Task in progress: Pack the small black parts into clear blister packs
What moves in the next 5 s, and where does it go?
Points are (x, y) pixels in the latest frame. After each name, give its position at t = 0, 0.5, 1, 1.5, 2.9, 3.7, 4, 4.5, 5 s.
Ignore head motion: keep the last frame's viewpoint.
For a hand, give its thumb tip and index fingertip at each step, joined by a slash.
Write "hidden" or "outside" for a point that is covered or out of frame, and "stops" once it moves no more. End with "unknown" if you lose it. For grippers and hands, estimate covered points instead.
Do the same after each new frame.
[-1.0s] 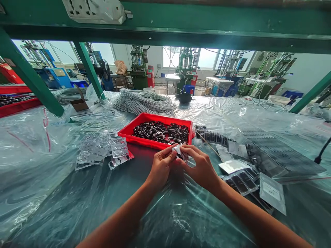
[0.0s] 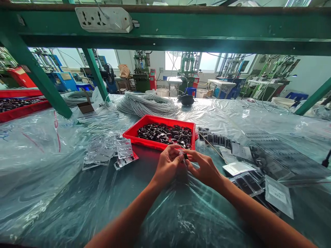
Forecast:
clear blister pack with white card: (182, 155) (168, 142) (104, 135) hidden hidden hidden hidden hidden hidden
thin stick tool: (211, 145) (211, 145) (202, 145) (214, 140) (211, 146) (221, 149) (213, 152) (208, 152) (205, 148)
small black part: (185, 156) (191, 147) hidden hidden hidden hidden hidden hidden hidden
left hand: (187, 154)/(182, 148) (167, 141)/(164, 137) (128, 130)/(117, 126) (143, 133)/(140, 128) (199, 186)/(193, 170) (195, 191)/(186, 169) (198, 189)/(190, 170) (200, 186)/(191, 170) (198, 186)/(190, 169)
right hand: (187, 162)/(180, 153) (192, 150)/(191, 151) (209, 151)/(207, 150) (214, 146)/(210, 134) (200, 144)/(206, 164) (204, 145)/(212, 163) (198, 148)/(204, 167) (192, 150)/(200, 168) (191, 149)/(197, 164)

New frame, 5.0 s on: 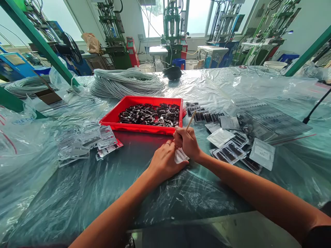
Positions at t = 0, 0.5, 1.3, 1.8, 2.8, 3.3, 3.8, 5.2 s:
clear blister pack with white card: (180, 156) (180, 158) (178, 156) (180, 153) (122, 121) (133, 118) (134, 115) (133, 119)
thin stick tool: (189, 124) (183, 133) (195, 126) (194, 119) (202, 128) (206, 131) stops
left hand: (186, 162)/(178, 147) (187, 160)/(178, 150) (184, 162)/(177, 150) (182, 160)/(176, 148) (133, 121)/(131, 117) (132, 119)/(129, 117) (138, 119)/(139, 121) (139, 122)/(139, 124)
right hand: (174, 127)/(182, 142) (171, 137)/(185, 144) (176, 126)/(185, 144) (179, 124)/(191, 135) (133, 128)/(131, 119) (147, 110)/(144, 109) (146, 123)/(137, 113) (153, 109)/(152, 110)

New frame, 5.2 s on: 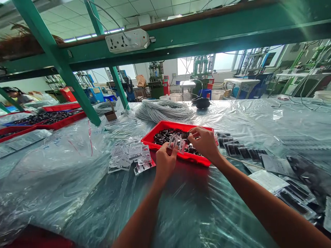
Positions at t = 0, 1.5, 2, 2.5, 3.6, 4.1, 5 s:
clear blister pack with white card: (177, 143) (139, 132) (153, 136) hidden (151, 144) stops
thin stick tool: (247, 168) hidden hidden hidden (239, 156) (232, 159) (232, 153)
left hand: (177, 145)/(175, 147) (148, 137)/(146, 136) (153, 137)/(151, 134) (169, 148)/(168, 142) (211, 201)/(205, 182) (211, 200)/(208, 185) (214, 197)/(211, 179)
right hand: (190, 135)/(188, 136) (198, 135)/(195, 130) (231, 155)/(228, 157) (248, 155)/(250, 154) (220, 145)/(218, 164) (214, 150)/(216, 168) (212, 155)/(223, 169)

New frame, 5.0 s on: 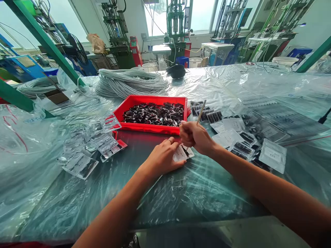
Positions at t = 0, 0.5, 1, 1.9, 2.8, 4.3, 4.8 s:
clear blister pack with white card: (183, 153) (184, 154) (185, 155) (185, 154) (185, 154) (183, 156) (189, 139)
thin stick tool: (199, 119) (201, 125) (195, 126) (195, 128) (205, 126) (192, 127) (202, 115)
left hand: (185, 161)/(183, 147) (189, 161)/(182, 145) (190, 160)/(182, 146) (191, 161)/(181, 147) (187, 163)/(179, 149) (189, 160)/(182, 152) (186, 147)/(182, 133)
right hand: (179, 124)/(189, 137) (181, 121)/(184, 138) (177, 126)/(181, 141) (177, 129)/(183, 141) (182, 123)/(188, 138) (173, 135)/(183, 144) (204, 115)/(203, 117)

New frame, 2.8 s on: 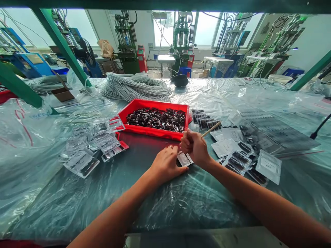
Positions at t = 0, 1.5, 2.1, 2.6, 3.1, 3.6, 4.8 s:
clear blister pack with white card: (185, 159) (183, 161) (190, 144) (158, 123) (143, 120) (151, 123) (145, 119)
thin stick tool: (206, 133) (195, 133) (204, 121) hidden hidden hidden hidden
left hand: (186, 168)/(179, 154) (188, 166)/(182, 157) (188, 152)/(184, 138) (153, 126)/(151, 126) (141, 123)/(138, 123) unknown
right hand: (185, 128)/(190, 143) (176, 139)/(184, 149) (205, 123)/(204, 125) (152, 130)/(151, 119) (141, 128)/(139, 120) (147, 131)/(145, 122) (151, 127)/(146, 118)

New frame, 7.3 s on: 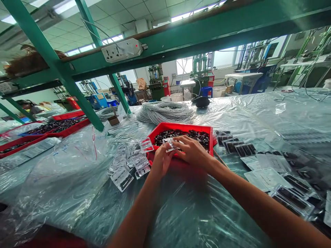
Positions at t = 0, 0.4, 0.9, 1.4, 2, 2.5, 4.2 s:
left hand: (170, 144)/(170, 143) (172, 145)/(168, 143) (176, 148)/(173, 147) (171, 146)/(167, 144) (169, 142)/(170, 141) (170, 144)/(169, 142) unknown
right hand: (176, 149)/(170, 144) (173, 152)/(168, 140) (174, 150)/(170, 148) (182, 140)/(180, 140) (179, 150)/(173, 133) (172, 151)/(170, 138) (188, 147)/(178, 143)

